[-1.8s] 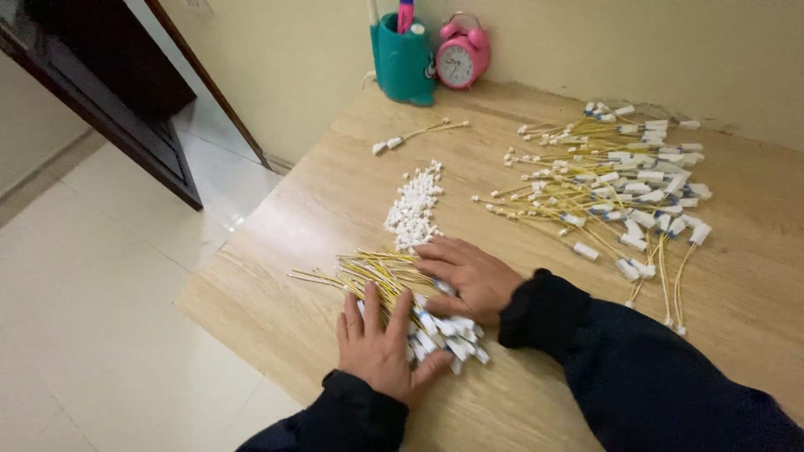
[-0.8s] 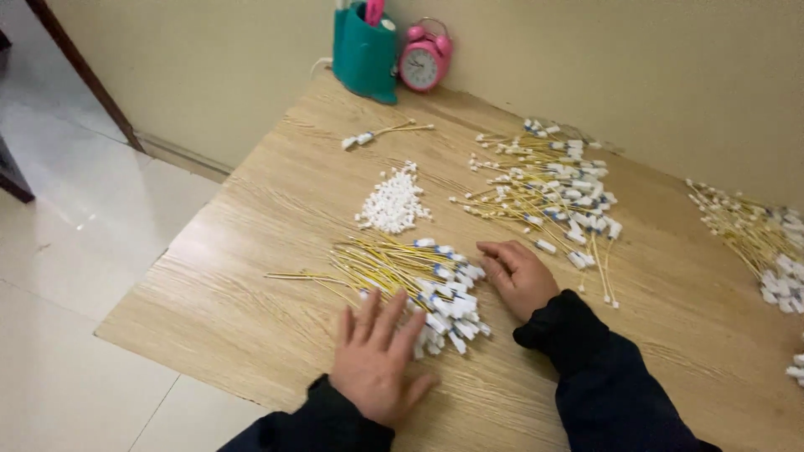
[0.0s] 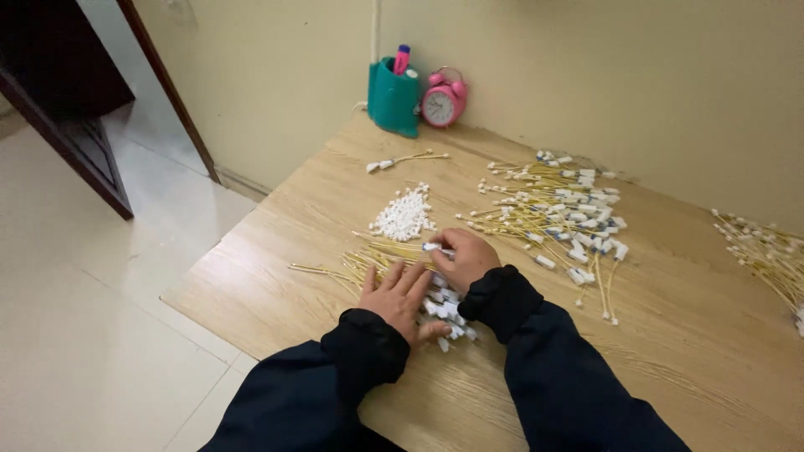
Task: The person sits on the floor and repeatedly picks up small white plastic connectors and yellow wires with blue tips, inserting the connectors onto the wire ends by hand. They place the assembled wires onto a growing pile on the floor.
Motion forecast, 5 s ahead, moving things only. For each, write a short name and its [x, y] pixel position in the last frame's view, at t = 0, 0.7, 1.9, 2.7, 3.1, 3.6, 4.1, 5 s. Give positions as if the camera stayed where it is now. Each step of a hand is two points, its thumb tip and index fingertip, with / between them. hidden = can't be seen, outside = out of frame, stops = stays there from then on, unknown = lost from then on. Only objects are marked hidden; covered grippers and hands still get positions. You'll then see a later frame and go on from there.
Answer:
yellow wire with blue-white plug: [402, 244] [427, 244] [447, 249] [449, 205] [448, 197] [447, 207] [448, 213] [452, 212]
small white connector: hidden hidden hidden hidden [396, 185] [416, 215] [420, 223] [424, 224]
left hand: [452, 328]/[430, 273] [436, 248]/[430, 227] [422, 253]/[423, 244] [398, 202]/[398, 199] [396, 191]/[389, 185] [412, 215]/[419, 206] [416, 222]/[422, 216] [420, 224]/[418, 213]
right hand: [434, 247]/[431, 243] [458, 246]/[449, 231] [436, 245]/[437, 251] [445, 209]/[442, 205] [444, 199]/[444, 198] [440, 202]/[438, 208] [440, 209]/[442, 214] [437, 209]/[443, 217]

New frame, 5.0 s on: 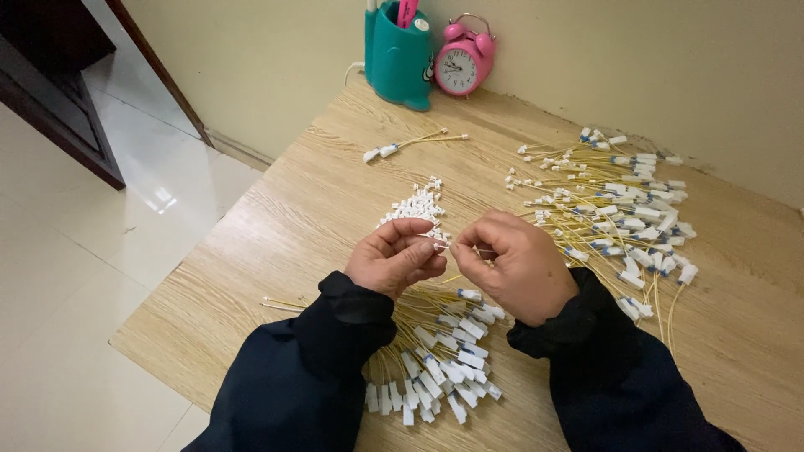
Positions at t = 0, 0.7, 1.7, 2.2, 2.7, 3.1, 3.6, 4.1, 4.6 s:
yellow wire with blue-white plug: [475, 250] [468, 251] [457, 242] [460, 243] [461, 243] [459, 246] [536, 236] hidden hidden
yellow wire with blue-white plug: [437, 291] [437, 291] [437, 291] [437, 291] [437, 291] [437, 291] [437, 291] [449, 296] [476, 267]
small white connector: [436, 242] [438, 245] [426, 236] [431, 239] [433, 240] [435, 243] [499, 238] hidden hidden
left hand: [431, 245]/[428, 227] [433, 248]/[427, 226] [418, 236]/[413, 218] [423, 240]/[419, 222] [427, 242]/[422, 224] [428, 245]/[422, 228] [426, 237]/[422, 223] [444, 288]/[441, 273] [435, 293]/[435, 270]
right hand: [454, 240]/[461, 252] [452, 242]/[452, 251] [442, 252]/[436, 250] [447, 237]/[449, 246] [446, 241]/[448, 246] [442, 241]/[445, 249] [533, 235]/[540, 229] [469, 301]/[470, 287] [527, 267]/[523, 259]

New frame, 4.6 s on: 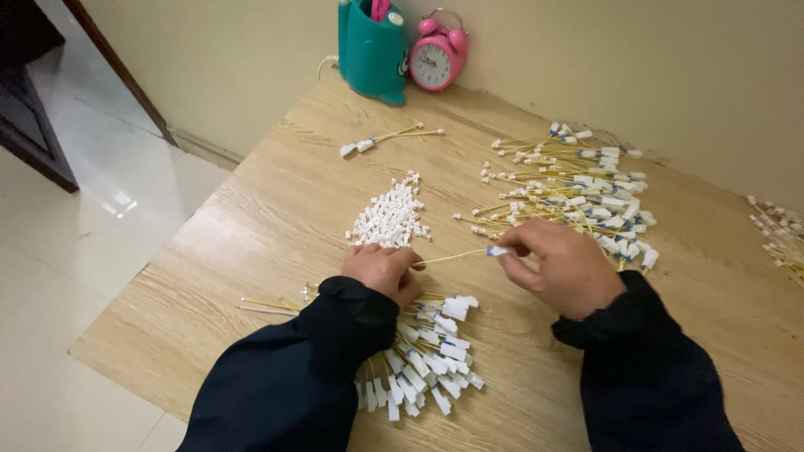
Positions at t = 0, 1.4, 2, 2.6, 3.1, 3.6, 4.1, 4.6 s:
yellow wire with blue-white plug: [455, 256] [456, 245] [444, 241] [442, 238] [441, 242] [457, 232] stops
left hand: [414, 285]/[415, 263] [415, 249]/[416, 246] [421, 244]/[421, 239] [421, 242]/[417, 238] [421, 240]/[417, 235] [407, 233]/[405, 222] [408, 246]/[405, 244] [405, 228]/[409, 219]
right hand: [504, 255]/[499, 247] [481, 251]/[474, 228] [433, 236]/[432, 246] [439, 229]/[439, 242] [433, 235]/[433, 248] [445, 228]/[445, 228] [443, 233]/[441, 230] [440, 235]/[442, 234]

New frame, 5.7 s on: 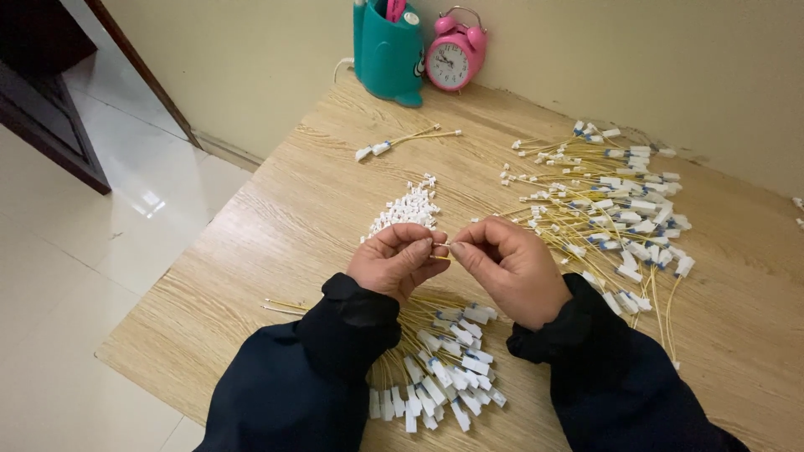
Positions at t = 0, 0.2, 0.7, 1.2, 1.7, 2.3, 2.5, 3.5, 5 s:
left hand: [430, 242]/[428, 234] [429, 244]/[427, 235] [431, 246]/[429, 232] [435, 247]/[431, 232] [435, 253]/[431, 238] [425, 243]/[423, 231] [423, 242]/[423, 229] [430, 249]/[427, 230] [455, 267]/[454, 250]
right hand: [452, 243]/[451, 246] [457, 246]/[456, 247] [460, 246]/[460, 247] [458, 247]/[462, 250] [452, 249]/[457, 256] [440, 257]/[436, 255] [442, 269]/[438, 267] [455, 250]/[460, 253] [473, 325]/[475, 303]

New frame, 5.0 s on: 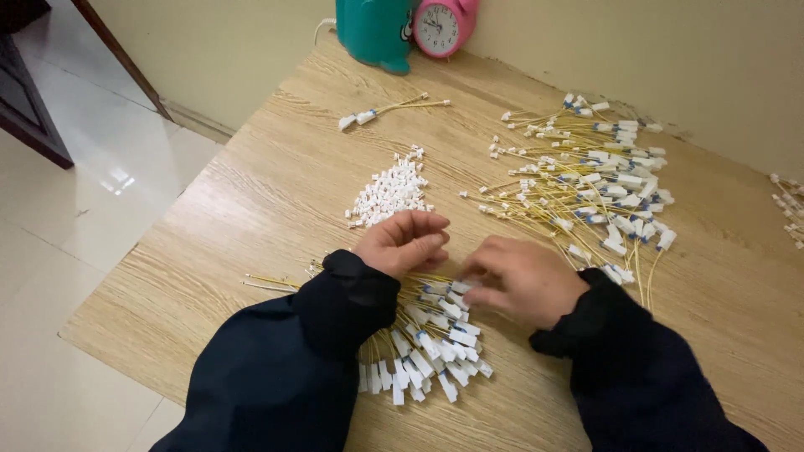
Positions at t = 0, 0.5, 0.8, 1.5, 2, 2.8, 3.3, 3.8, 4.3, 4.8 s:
yellow wire with blue-white plug: [427, 281] [440, 278] [491, 221] [467, 199] [419, 212] [456, 206] [442, 229] [457, 222] [493, 202] [485, 221]
left hand: [442, 240]/[442, 223] [448, 247]/[448, 239] [428, 216]/[439, 225] [357, 189]/[421, 197] [425, 208]/[438, 214] [393, 188]/[405, 190] [412, 198]/[412, 202] [424, 201]/[419, 187] [429, 214]/[435, 206] [421, 204]/[420, 204]
right hand: [461, 298]/[463, 276] [480, 287]/[479, 273] [560, 225]/[552, 208] [511, 199]/[512, 198] [463, 211]/[457, 218] [506, 214]/[503, 219] [493, 247]/[488, 206] [450, 199]/[448, 207] [486, 189]/[483, 202] [471, 215]/[471, 215]

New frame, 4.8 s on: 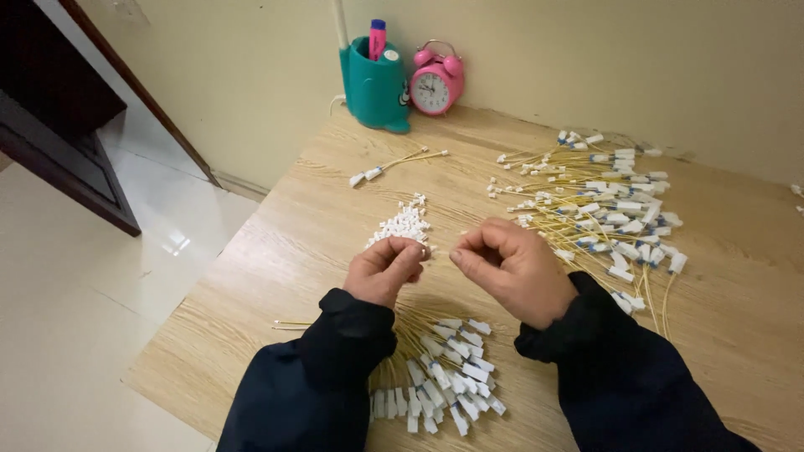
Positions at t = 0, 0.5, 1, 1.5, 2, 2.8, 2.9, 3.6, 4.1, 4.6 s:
yellow wire with blue-white plug: [470, 260] [461, 267] [462, 267] [463, 268] [463, 269] [462, 270] [462, 270] [445, 261] [451, 259] [454, 261]
small white connector: [423, 250] [422, 255] [426, 259] [426, 261] [428, 259] [432, 263] [434, 264] [414, 250] [420, 255] [424, 258]
left hand: [421, 247]/[421, 247] [414, 250]/[422, 254] [417, 252]/[426, 257] [419, 253]/[425, 259] [420, 252]/[428, 258] [426, 257]/[431, 262] [429, 258]/[432, 263] [409, 247]/[408, 244] [414, 249]/[413, 245] [416, 252]/[417, 248]
right hand: [456, 255]/[456, 255] [448, 260]/[448, 265] [450, 259]/[453, 265] [446, 260]/[447, 261] [448, 255]/[447, 261] [441, 256]/[445, 262] [441, 258]/[444, 266] [428, 276]/[429, 279] [437, 263]/[441, 269] [438, 261]/[449, 276]

